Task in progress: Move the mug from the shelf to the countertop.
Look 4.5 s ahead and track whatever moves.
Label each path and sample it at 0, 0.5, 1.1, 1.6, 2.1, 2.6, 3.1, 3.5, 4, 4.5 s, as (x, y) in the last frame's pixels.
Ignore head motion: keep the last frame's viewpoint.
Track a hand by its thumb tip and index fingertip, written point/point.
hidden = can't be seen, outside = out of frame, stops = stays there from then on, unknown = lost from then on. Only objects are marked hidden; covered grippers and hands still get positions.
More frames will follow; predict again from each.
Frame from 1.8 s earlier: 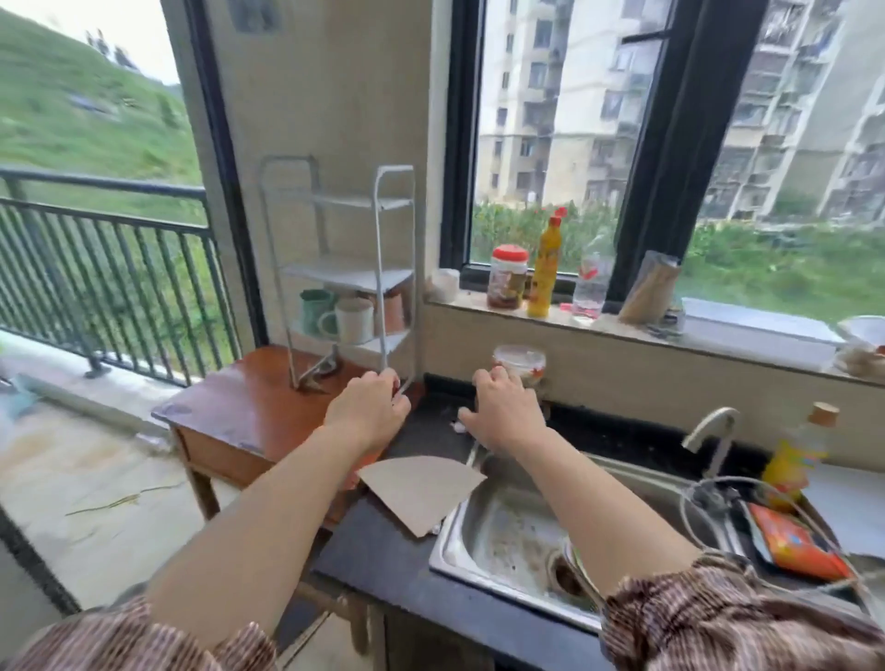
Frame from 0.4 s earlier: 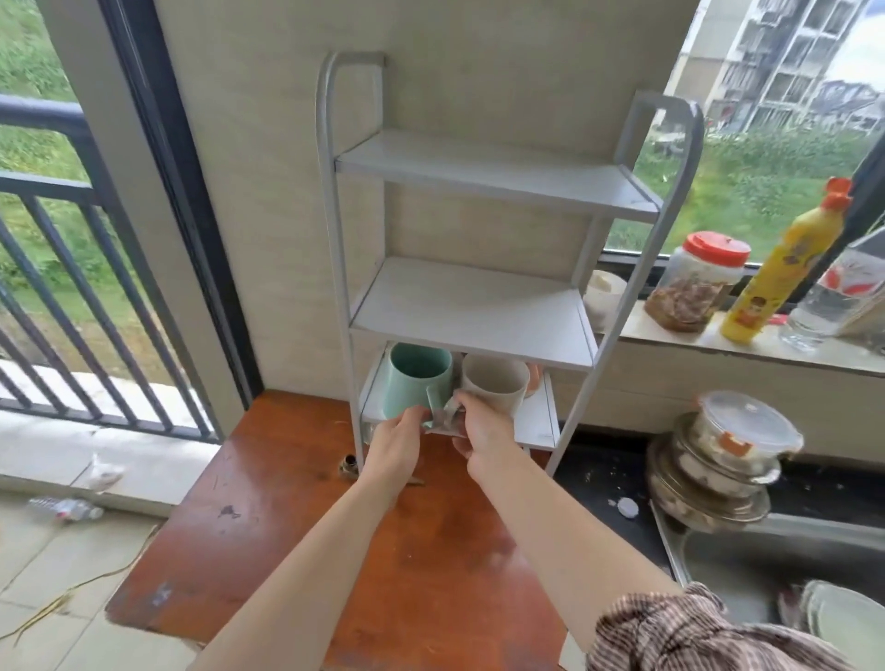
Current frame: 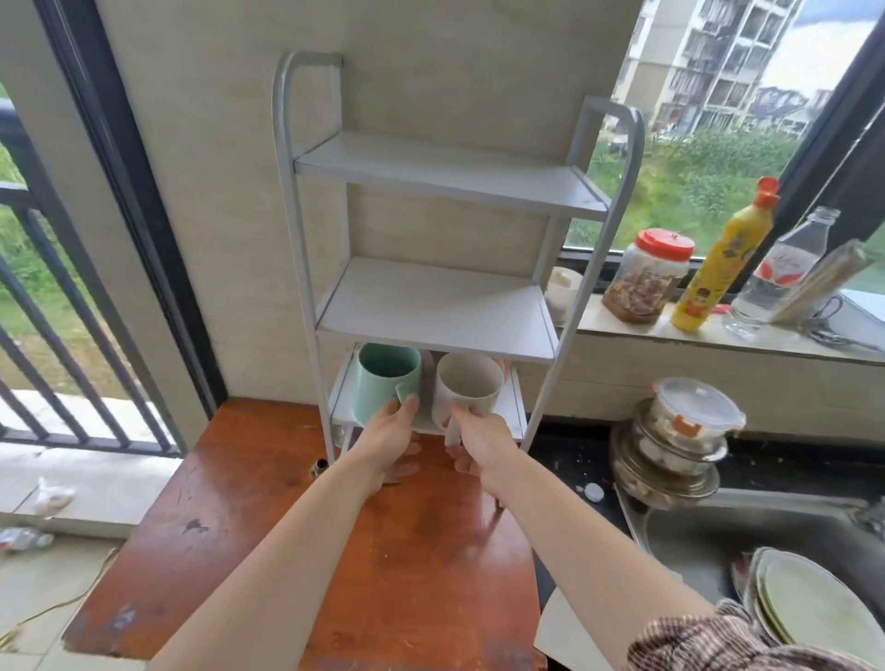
mint green mug: (386, 383) (405, 404) (733, 613) outside hidden hidden hidden hidden hidden hidden
white mug with small print: (466, 392) (487, 417) (860, 664) outside hidden hidden hidden hidden hidden hidden
left hand: (409, 390)/(413, 399) (398, 416)/(412, 440) (699, 610)/(721, 663) outside unknown
right hand: (457, 403)/(445, 428) (502, 434)/(492, 459) outside outside unknown

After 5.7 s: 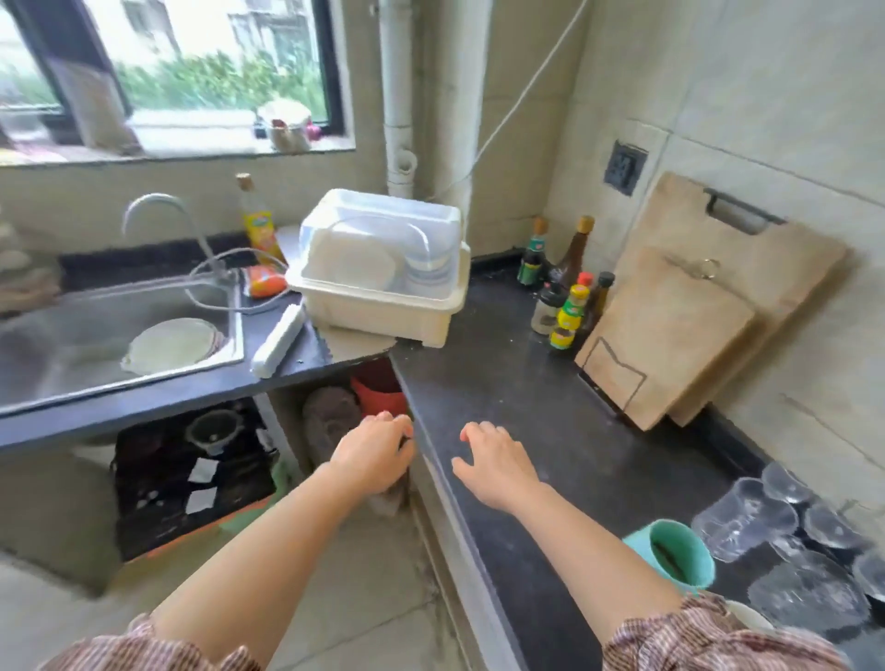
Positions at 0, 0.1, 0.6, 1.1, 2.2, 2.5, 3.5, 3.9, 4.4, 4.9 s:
white mug: hidden hidden outside outside outside outside outside outside outside (143, 440)
salmon pink mug: hidden hidden outside outside outside outside outside outside outside (141, 528)
left hand: (413, 436)/(412, 429) (341, 426)/(341, 420) outside outside outside outside outside outside outside (139, 426)/(128, 460)
right hand: (456, 450)/(463, 431) (388, 436)/(397, 418) outside outside outside outside outside outside outside (151, 530)/(108, 573)

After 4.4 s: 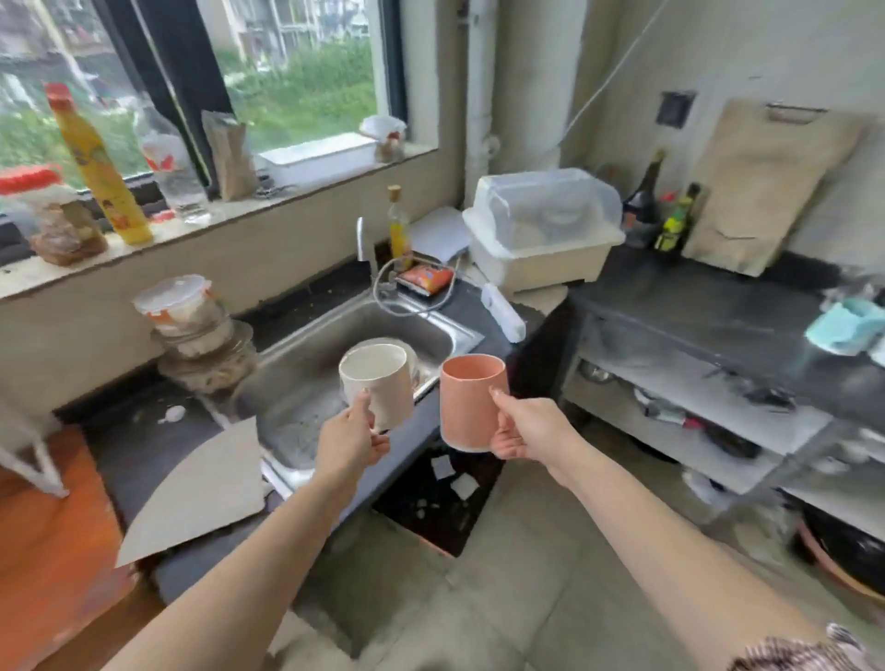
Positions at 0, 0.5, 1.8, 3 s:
white mug: (378, 385) (651, 346) outside outside
salmon pink mug: (472, 401) (730, 378) outside outside
left hand: (363, 387)/(377, 421) (638, 341)/(637, 369) outside outside
right hand: (488, 386)/(501, 423) (752, 369)/(755, 398) outside outside

